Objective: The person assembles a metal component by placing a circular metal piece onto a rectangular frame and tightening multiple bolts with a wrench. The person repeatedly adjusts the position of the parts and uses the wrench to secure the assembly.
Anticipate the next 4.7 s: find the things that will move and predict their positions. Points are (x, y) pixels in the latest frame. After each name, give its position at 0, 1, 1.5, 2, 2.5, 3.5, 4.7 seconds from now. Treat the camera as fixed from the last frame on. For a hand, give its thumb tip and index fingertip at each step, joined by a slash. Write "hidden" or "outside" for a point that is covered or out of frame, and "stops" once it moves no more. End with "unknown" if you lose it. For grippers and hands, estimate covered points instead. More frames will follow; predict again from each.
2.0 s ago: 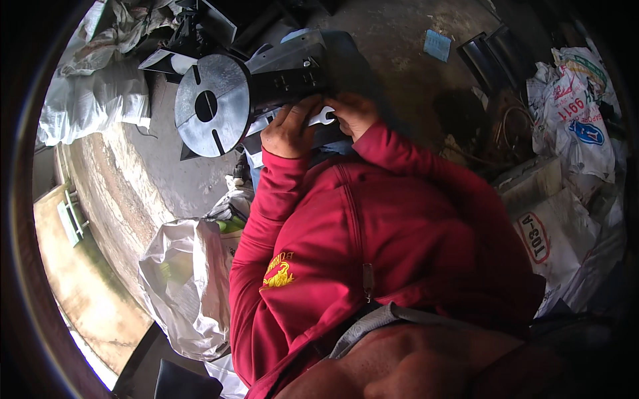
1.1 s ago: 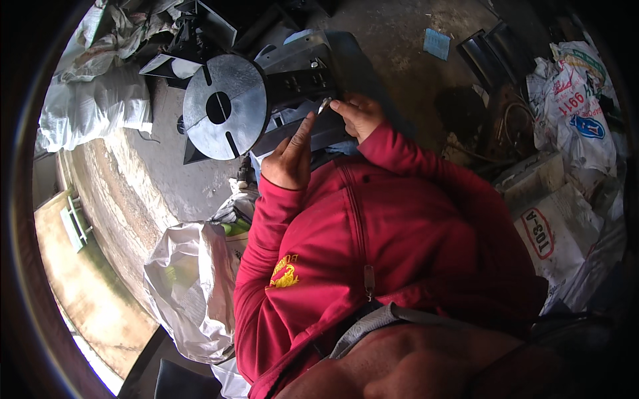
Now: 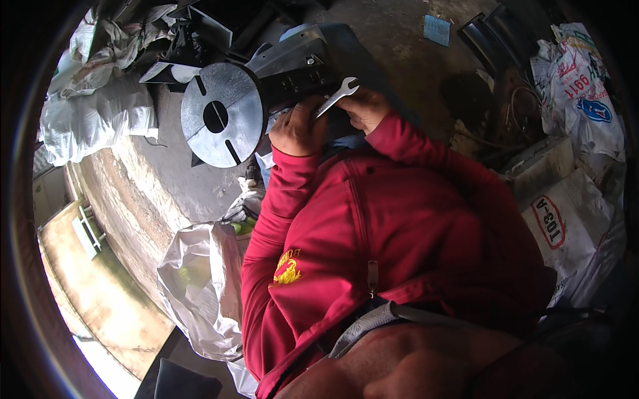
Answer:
silver combination wrench: (329, 104) (324, 111) (332, 107) (335, 97) (345, 90) (369, 94) (348, 91)
black metal assembly with slotted disc: (270, 103) (269, 106) (268, 105) (270, 102) (273, 99) (286, 92) (275, 95)
left hand: (323, 113)/(320, 99) (307, 142)/(308, 118) (324, 115)/(320, 98) (332, 105)/(324, 97) (334, 103)/(328, 95) (354, 102)/(349, 90) (340, 101)/(333, 91)
right hand: (339, 100)/(339, 100) (338, 101)/(338, 105) (340, 101)/(338, 103) (347, 94)/(346, 101) (352, 88)/(356, 100) (365, 79)/(358, 85) (357, 86)/(361, 92)

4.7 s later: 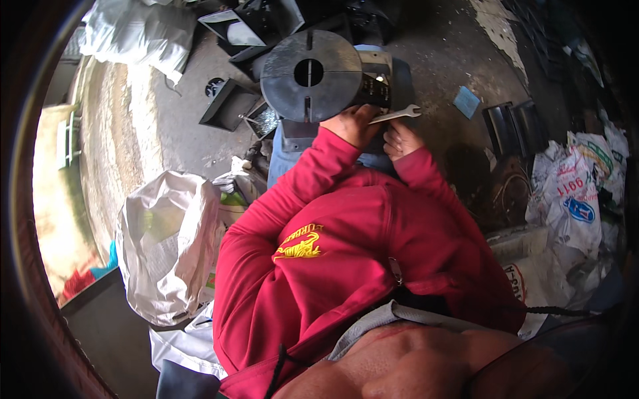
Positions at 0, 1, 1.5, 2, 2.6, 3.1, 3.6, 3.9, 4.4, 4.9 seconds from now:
silver combination wrench: (387, 117) (363, 137) (372, 136) (384, 133) (347, 129) (391, 129) (367, 136) (395, 128) (369, 137) (344, 134)
left hand: (377, 122)/(376, 111) (373, 141)/(377, 153) (386, 138)/(390, 155) (395, 124)/(402, 147) (361, 120)/(357, 138) (389, 112)/(402, 134) (372, 122)/(373, 140) (389, 112)/(402, 128) (374, 121)/(379, 136) (357, 116)/(361, 130)
right hand: (392, 117)/(393, 123) (383, 103)/(389, 121) (381, 99)/(388, 116) (383, 100)/(386, 117) (382, 100)/(389, 111) (387, 102)/(378, 115) (386, 100)/(388, 112) stops

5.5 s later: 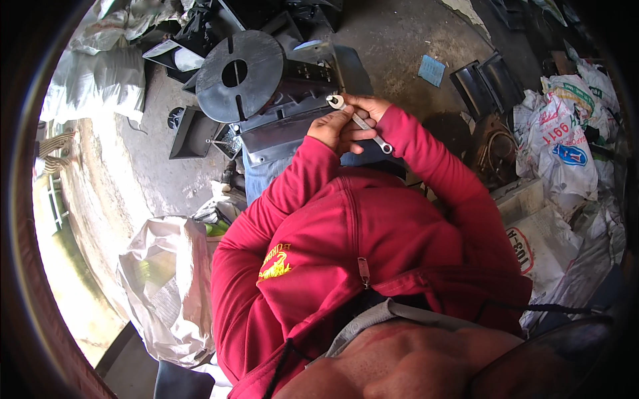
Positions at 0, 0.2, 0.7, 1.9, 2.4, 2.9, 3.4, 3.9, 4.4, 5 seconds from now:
silver combination wrench: (360, 123) (341, 133) (327, 156) (352, 137) (351, 139) (359, 132) (343, 143) (355, 130) (346, 142) (322, 142)
left hand: (348, 107)/(362, 115) (331, 108)/(342, 117) (328, 148)/(333, 157) (342, 119)/(349, 129) (344, 122)/(349, 132) (345, 117)/(352, 126) (337, 127)/(340, 137) (339, 112)/(346, 122) (339, 123)/(344, 133) (327, 124)/(330, 131)
right hand: (346, 95)/(339, 107) (344, 94)/(347, 105) (344, 94)/(359, 107) (346, 96)/(342, 112) (348, 99)/(354, 115) (346, 96)/(337, 113) (350, 98)/(353, 112) (351, 101)/(357, 116) (349, 99)/(362, 117) (350, 101)/(367, 113)

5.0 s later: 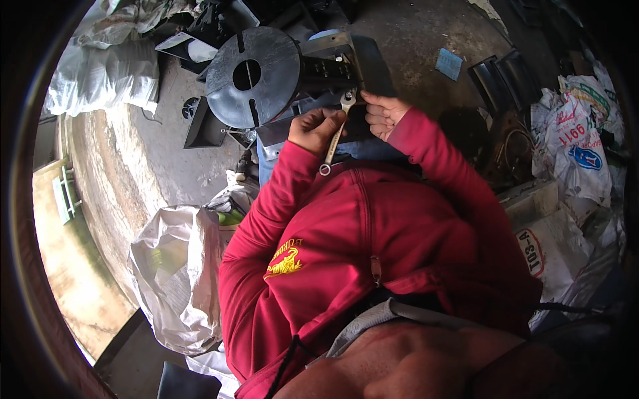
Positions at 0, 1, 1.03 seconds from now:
silver combination wrench: (336, 134) (377, 123) (375, 124)
left hand: (342, 116)/(345, 123) (372, 113)/(384, 124) (370, 114)/(381, 125)
right hand: (365, 93)/(382, 105) (370, 95)/(365, 115) (370, 96)/(369, 115)

